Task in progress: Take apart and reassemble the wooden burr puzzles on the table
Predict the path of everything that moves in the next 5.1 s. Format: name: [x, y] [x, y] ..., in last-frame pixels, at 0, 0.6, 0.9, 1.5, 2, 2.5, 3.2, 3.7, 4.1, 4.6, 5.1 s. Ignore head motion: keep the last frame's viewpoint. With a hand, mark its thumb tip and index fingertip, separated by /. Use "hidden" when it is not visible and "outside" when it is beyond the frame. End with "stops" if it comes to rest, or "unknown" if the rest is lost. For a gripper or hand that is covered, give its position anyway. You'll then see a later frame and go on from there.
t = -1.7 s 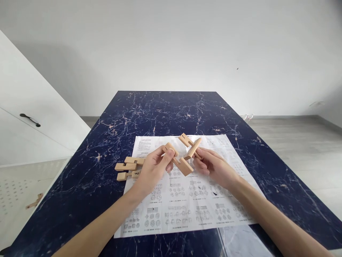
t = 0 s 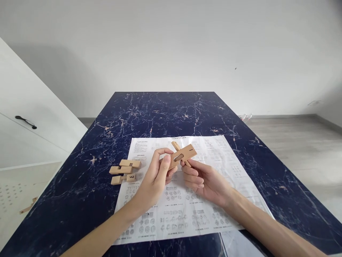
flat slotted wooden piece marked 1: [182, 156] [183, 158] [187, 162] [189, 167] [189, 151] [221, 131] [218, 136] stops
crossed pair of flat wooden pieces: [180, 152] [180, 156] [183, 160] [185, 168] [186, 152] [220, 130] [217, 136] stops
notched wooden block marked 1: [121, 170] [121, 170] [121, 170] [121, 170] [121, 170] [121, 170] [121, 170] [121, 172] [123, 170] [145, 152] [172, 166]
notched wooden block marked 2: [130, 163] [130, 163] [130, 163] [130, 163] [130, 163] [130, 163] [130, 163] [130, 163] [138, 157] [155, 138] [156, 133]
notched wooden block marked 3: [123, 178] [123, 178] [123, 178] [123, 178] [123, 178] [123, 178] [123, 178] [122, 181] [114, 180] [124, 180] [133, 179]
left hand: [169, 155]/[174, 158] [175, 157]/[175, 159] [177, 160]/[176, 161] [177, 161]/[179, 163] [176, 156]/[176, 159] [177, 163]/[177, 163] [181, 170]/[182, 173] [134, 190]/[130, 161] [127, 181]/[125, 170] [147, 160]/[145, 160] [161, 141]/[157, 137]
right hand: [188, 159]/[186, 166] [186, 163]/[189, 175] [189, 170]/[189, 184] [191, 183]/[189, 198] [191, 162]/[189, 178] [214, 136]/[217, 146] [184, 163]/[198, 173] [183, 164]/[197, 173] [184, 164]/[198, 173] [183, 163]/[197, 173] [184, 163]/[194, 172]

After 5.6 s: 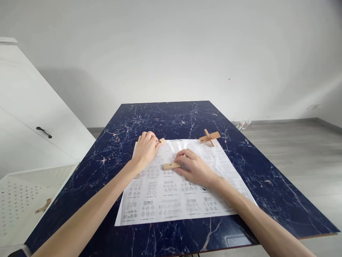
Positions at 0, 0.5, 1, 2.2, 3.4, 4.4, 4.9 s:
notched wooden block marked 1: [172, 166] [177, 159] [176, 163] [173, 162] [176, 164] [160, 176] [163, 173]
notched wooden block marked 2: [160, 141] [161, 159] stops
notched wooden block marked 3: [137, 173] [138, 171] [139, 168] [147, 158] [149, 160] [147, 163] [150, 173]
left hand: [161, 142]/[158, 144] [153, 169]/[147, 154] [147, 179]/[144, 151] [154, 168]/[149, 150] [154, 168]/[152, 152] [165, 190]/[161, 159] [160, 176]/[156, 173]
right hand: [176, 169]/[174, 164] [182, 162]/[181, 159] [179, 165]/[179, 162] [177, 168]/[174, 158] [171, 169]/[171, 157] [161, 171]/[159, 182] [163, 162]/[165, 173]

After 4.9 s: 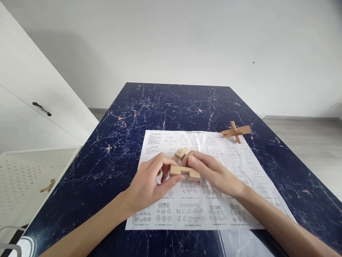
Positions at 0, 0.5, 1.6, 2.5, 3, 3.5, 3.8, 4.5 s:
notched wooden block marked 1: [185, 173] [194, 145] [188, 172] [179, 176] [176, 178] [175, 179] stops
notched wooden block marked 3: [167, 170] [170, 152] [177, 162] [177, 165] [175, 169] stops
left hand: [182, 176]/[175, 172] [174, 155]/[176, 159] [186, 175]/[183, 155] [180, 167]/[184, 162] [178, 168]/[182, 164] [176, 170]/[179, 165] [177, 166]/[180, 165] [178, 167]/[181, 168]
right hand: [187, 159]/[187, 173] [195, 157]/[193, 160] [190, 170]/[188, 179] [188, 160]/[182, 160] [184, 168]/[179, 161] [184, 170]/[176, 163] [184, 167]/[177, 162] [183, 169]/[176, 164]

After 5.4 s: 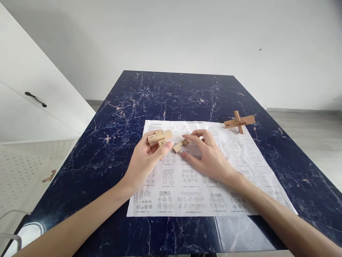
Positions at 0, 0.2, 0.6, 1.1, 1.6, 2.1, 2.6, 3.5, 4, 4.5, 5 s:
notched wooden block marked 1: [161, 139] [162, 140] [166, 142] [175, 152] [175, 152] [172, 149] [175, 153] [177, 158] [179, 159] [181, 161] [179, 163]
notched wooden block marked 2: [181, 145] [181, 149] [185, 144] [189, 158] [188, 155] [182, 148] [182, 150] [181, 158] [182, 157] [180, 153] [180, 163]
notched wooden block marked 3: [160, 137] [161, 138] [164, 139] [173, 146] [174, 146] [170, 144] [172, 148] [173, 154] [175, 153] [179, 153] [178, 162]
left hand: [173, 143]/[166, 136] [174, 144]/[167, 137] [180, 151]/[169, 136] [188, 166]/[178, 139] [188, 163]/[178, 140] [185, 159]/[173, 139] [186, 165]/[177, 142] [185, 170]/[181, 144] [189, 173]/[183, 147] [191, 178]/[187, 149] [187, 178]/[186, 147]
right hand: [184, 152]/[183, 138] [183, 151]/[181, 147] [188, 143]/[186, 147] [185, 149]/[182, 154] [183, 152]/[178, 155] [186, 152]/[184, 148] [186, 156]/[182, 149] [183, 161]/[179, 158] [186, 160]/[182, 153] [188, 155]/[186, 156] [185, 154]/[195, 169]

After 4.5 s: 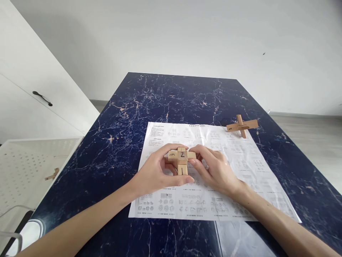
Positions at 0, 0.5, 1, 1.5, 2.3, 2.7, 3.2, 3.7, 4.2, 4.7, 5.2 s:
flat slotted wooden piece marked 1: [243, 126] [243, 126] [243, 126] [243, 126] [243, 126] [243, 126] [243, 126] [243, 126] [243, 126] [242, 127] [230, 125]
crossed pair of flat wooden pieces: [242, 126] [242, 126] [242, 126] [242, 126] [242, 126] [242, 126] [242, 126] [242, 126] [242, 126] [239, 125] [230, 123]
notched wooden block marked 1: [183, 163] [182, 165] [196, 149] [257, 148] [261, 152] stops
notched wooden block marked 2: [183, 155] [183, 165] [195, 144] [258, 146] [262, 150] stops
notched wooden block marked 3: [181, 156] [180, 164] [193, 145] [255, 147] [261, 152] stops
left hand: [193, 180]/[189, 152] [190, 181]/[189, 150] [186, 170]/[180, 139] [181, 160]/[182, 150] [148, 203]/[147, 194] [145, 206]/[145, 194] [149, 221]/[148, 204] [141, 228]/[142, 211] [141, 224]/[143, 212] [134, 218]/[140, 213] [138, 221]/[143, 215]
right hand: [190, 158]/[189, 158] [188, 156]/[197, 172] [203, 140]/[213, 158] [266, 144]/[271, 166] [247, 196]/[250, 213] [255, 198]/[253, 212] [263, 206]/[258, 216] [260, 210]/[257, 218] [232, 138]/[228, 151] [241, 114]/[237, 127] [219, 132]/[218, 143]

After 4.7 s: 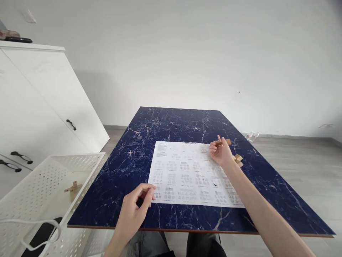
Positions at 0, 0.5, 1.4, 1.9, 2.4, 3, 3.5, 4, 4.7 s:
flat slotted wooden piece marked 1: [222, 143] [212, 141] [189, 158] [188, 162] [188, 163] [189, 163] [190, 163] [192, 160] [195, 151]
crossed pair of flat wooden pieces: [220, 141] [212, 140] [188, 158] [186, 162] [187, 163] [187, 164] [186, 159] [188, 162] [193, 154]
left hand: [154, 190]/[155, 194] [156, 192]/[157, 195] [189, 160]/[193, 152] [186, 166]/[193, 151] [185, 166]/[194, 153] [186, 171]/[194, 154] [191, 169]/[187, 144] [194, 173]/[191, 145] [186, 152]/[185, 158]
right hand: [219, 134]/[218, 143] [204, 145]/[206, 153] [186, 160]/[196, 172] [185, 165]/[193, 174] [186, 166]/[192, 172] [186, 164]/[192, 172] [186, 168]/[188, 167] [192, 153]/[190, 165] [195, 151]/[202, 163]

